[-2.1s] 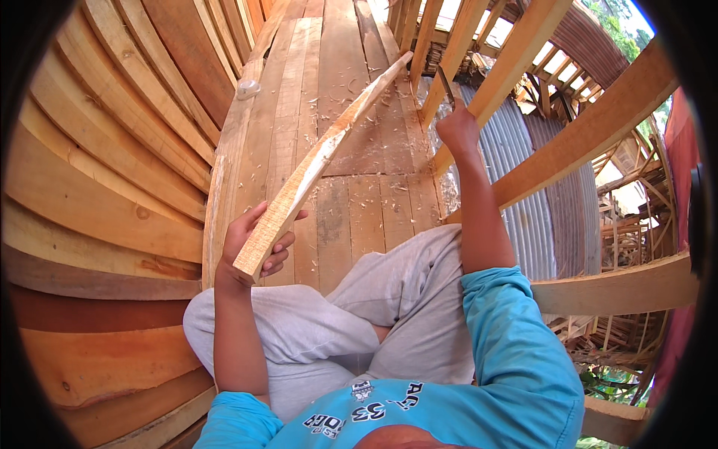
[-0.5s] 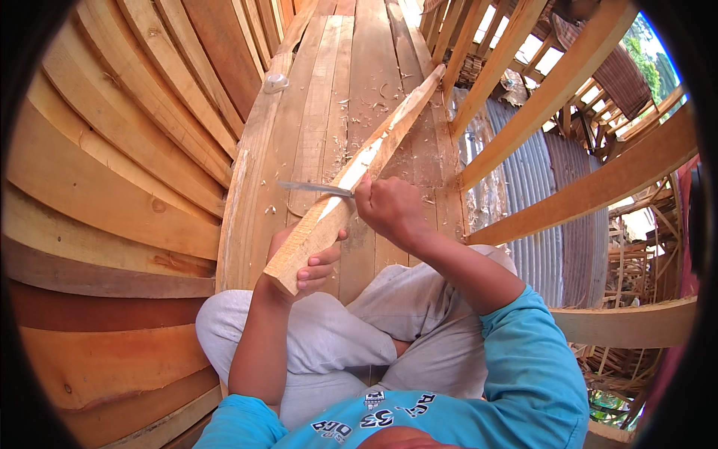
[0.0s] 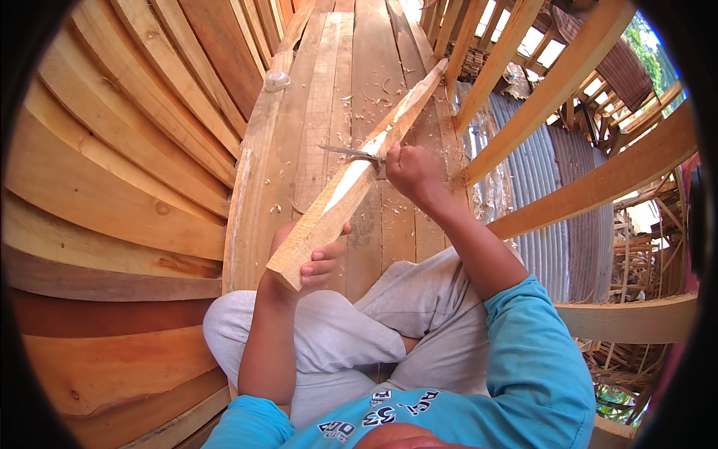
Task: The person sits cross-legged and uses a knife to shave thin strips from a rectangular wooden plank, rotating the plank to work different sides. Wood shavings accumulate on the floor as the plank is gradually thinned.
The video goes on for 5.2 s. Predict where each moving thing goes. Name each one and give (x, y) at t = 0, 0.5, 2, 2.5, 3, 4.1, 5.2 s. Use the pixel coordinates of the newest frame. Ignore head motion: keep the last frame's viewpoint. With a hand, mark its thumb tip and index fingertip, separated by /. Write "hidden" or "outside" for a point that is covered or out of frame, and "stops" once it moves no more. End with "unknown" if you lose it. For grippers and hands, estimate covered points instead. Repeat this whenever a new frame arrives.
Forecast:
long whittled wooden stick: (361, 168) (370, 160) (374, 167) stops
knife with dark handle: (368, 156) (357, 175) (384, 151) (373, 178) (407, 127) (380, 143) (385, 136)
left hand: (313, 216)/(349, 230) (329, 203)/(360, 222) (318, 218)/(354, 237) (319, 217)/(354, 238) (318, 214)/(354, 236) (322, 211)/(357, 234) (318, 208)/(355, 232)
right hand: (389, 147)/(400, 173) (392, 154)/(399, 177) (401, 140)/(415, 165) (391, 168)/(398, 167) (419, 126)/(424, 133) (385, 143)/(404, 172) (387, 147)/(401, 167)

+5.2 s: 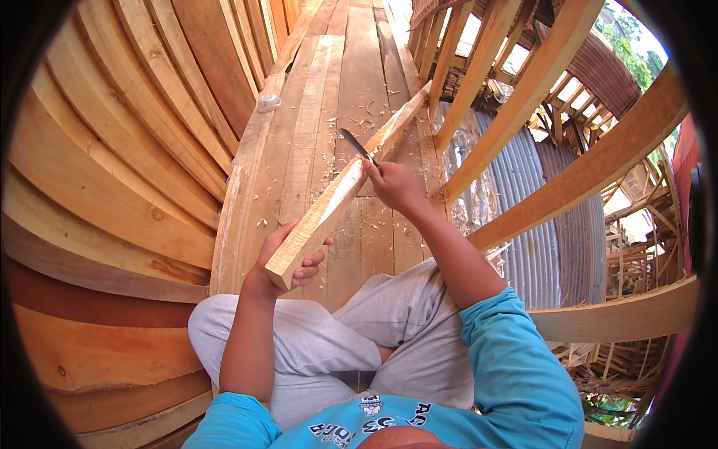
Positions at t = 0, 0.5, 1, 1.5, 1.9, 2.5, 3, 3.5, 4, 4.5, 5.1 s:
knife with dark handle: (365, 154) (373, 167) (366, 156) (376, 162) (370, 152) (387, 162) (378, 149) (390, 161) (380, 145) (389, 161) (377, 151)
left hand: (298, 218)/(331, 242) (303, 220)/(335, 245) (295, 219)/(329, 243) (303, 220)/(332, 240) (303, 220)/(333, 238) (305, 224)/(330, 226) (305, 221)/(332, 232) (308, 223)/(335, 237) stops
right hand: (366, 164)/(381, 183) (369, 160)/(391, 183) (363, 165)/(386, 192) (380, 157)/(386, 185) (369, 157)/(386, 185) (378, 154)/(395, 180) (381, 151)/(388, 180) (384, 152)/(398, 175) (380, 149)/(388, 178) (385, 151)/(401, 178) (378, 153)/(389, 179)

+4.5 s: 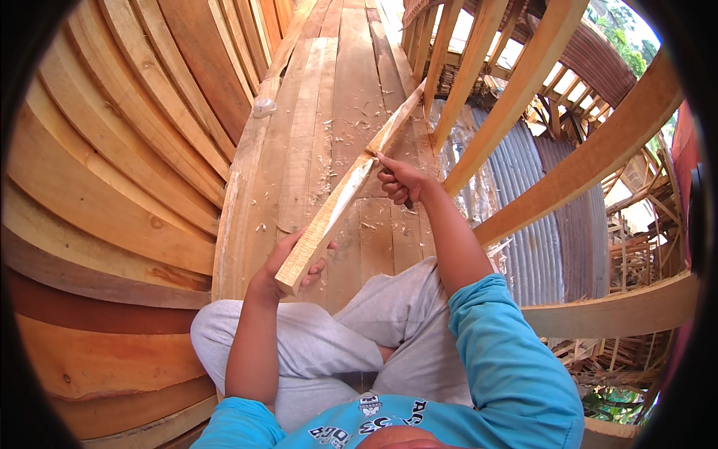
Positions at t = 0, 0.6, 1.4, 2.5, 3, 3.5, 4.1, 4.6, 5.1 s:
knife with dark handle: (380, 162) (369, 152) (381, 176) (354, 244) (354, 244) (354, 244) (354, 244) (354, 244) (403, 214)
right hand: (379, 152)/(396, 177) (373, 154)/(385, 179) (380, 172)/(403, 188) (341, 292)/(345, 280) (334, 313)/(334, 301) (331, 314)/(334, 310) (343, 275)/(348, 268) (390, 211)/(393, 196) (408, 211)/(411, 211)

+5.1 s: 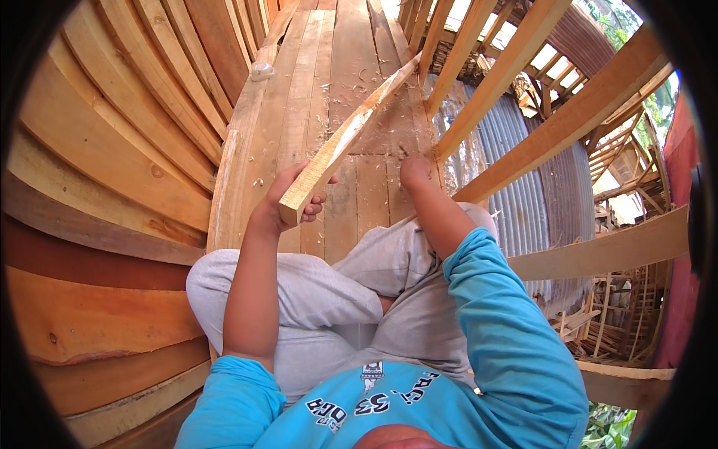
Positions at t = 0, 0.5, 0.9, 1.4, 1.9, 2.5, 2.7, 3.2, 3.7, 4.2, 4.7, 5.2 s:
long whittled wooden stick: (347, 132) (350, 133) (347, 132) (348, 131) (345, 133) (355, 127) (352, 131) (349, 123) (330, 120) (336, 120) (343, 120) (343, 121)
knife with dark handle: (406, 156) (409, 166) (374, 173) (396, 146) (401, 135) (389, 88) (405, 86) (435, 62) (406, 56) (404, 56) (396, 62) (393, 55)
left hand: (310, 160)/(336, 180) (308, 157)/(335, 180) (306, 160)/(334, 182) (308, 159)/(336, 180) (312, 174)/(332, 183) (314, 169)/(344, 178) (305, 181)/(339, 186) (285, 204)/(314, 199) (264, 193)/(304, 193) (277, 195)/(311, 194) (285, 194)/(319, 191) (286, 192)/(324, 189)
right hand: (403, 171)/(405, 172) (406, 170)/(407, 169) (387, 174)/(390, 166) (395, 154)/(405, 152) (392, 146)/(397, 148) (389, 109)/(390, 107) (397, 116)/(396, 115) (406, 110)/(409, 109) (394, 111)/(397, 113) (380, 112)/(390, 124) (359, 105)/(363, 117) (360, 102)/(367, 118)

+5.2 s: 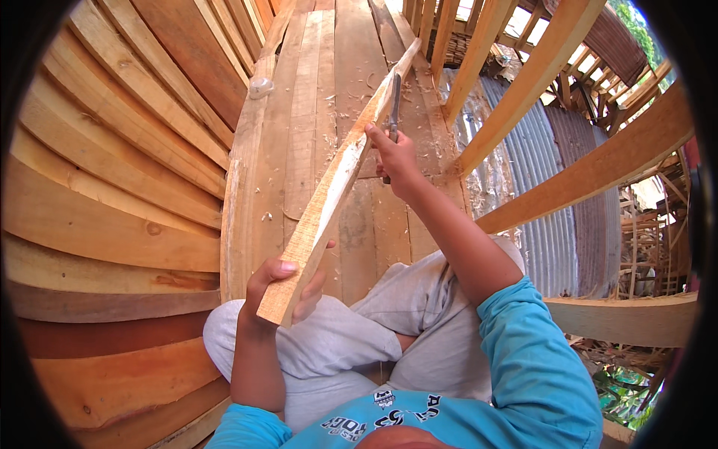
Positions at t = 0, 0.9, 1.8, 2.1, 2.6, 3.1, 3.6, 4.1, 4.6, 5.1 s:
long whittled wooden stick: (346, 164) (330, 170) (345, 180) (345, 176) (337, 182) (336, 179) (349, 176) stops
knife with dark handle: (394, 118) (366, 116) (356, 167) (372, 143) (347, 174) (336, 177) (378, 145) (353, 163) (358, 153) (359, 157)
left hand: (286, 262)/(332, 244) (270, 224)/(322, 237) (308, 241)/(339, 257) (306, 241)/(338, 253) (301, 242)/(333, 253) (300, 240)/(331, 254) (304, 242)/(337, 256) (307, 241)/(341, 255) (309, 241)/(342, 260) (302, 236)/(335, 254)
right hand: (368, 125)/(379, 141) (364, 134)/(372, 137) (376, 167)/(387, 185) (383, 150)/(398, 168) (378, 159)/(390, 176) (371, 164)/(382, 181) (399, 137)/(405, 158) (394, 142)/(399, 161) (385, 147)/(393, 163) (378, 148)/(388, 164)

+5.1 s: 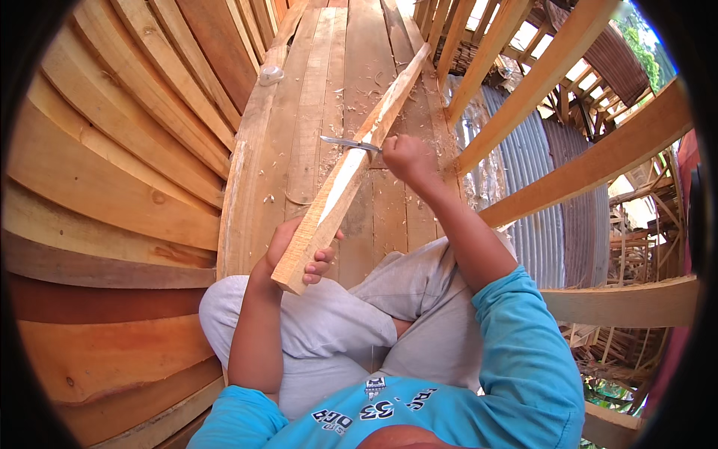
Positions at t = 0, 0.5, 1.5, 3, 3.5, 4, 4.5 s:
long whittled wooden stick: (355, 163) (349, 162) (356, 160) (355, 156) (344, 151) (353, 157) (359, 159)
knife with dark handle: (365, 146) (320, 191) (375, 133) (362, 141) (349, 155) (358, 129) (375, 129)
left hand: (307, 214)/(338, 234) (305, 212)/(335, 233) (312, 215)/(346, 236) (306, 212)/(338, 235) (299, 206)/(333, 212) (299, 208)/(337, 217) (308, 204)/(348, 216)
right hand: (384, 139)/(391, 156) (358, 165)/(368, 182) (390, 141)/(396, 157) (372, 148)/(386, 168) (360, 169)/(373, 175) (364, 138)/(362, 165) (364, 143)/(386, 163)

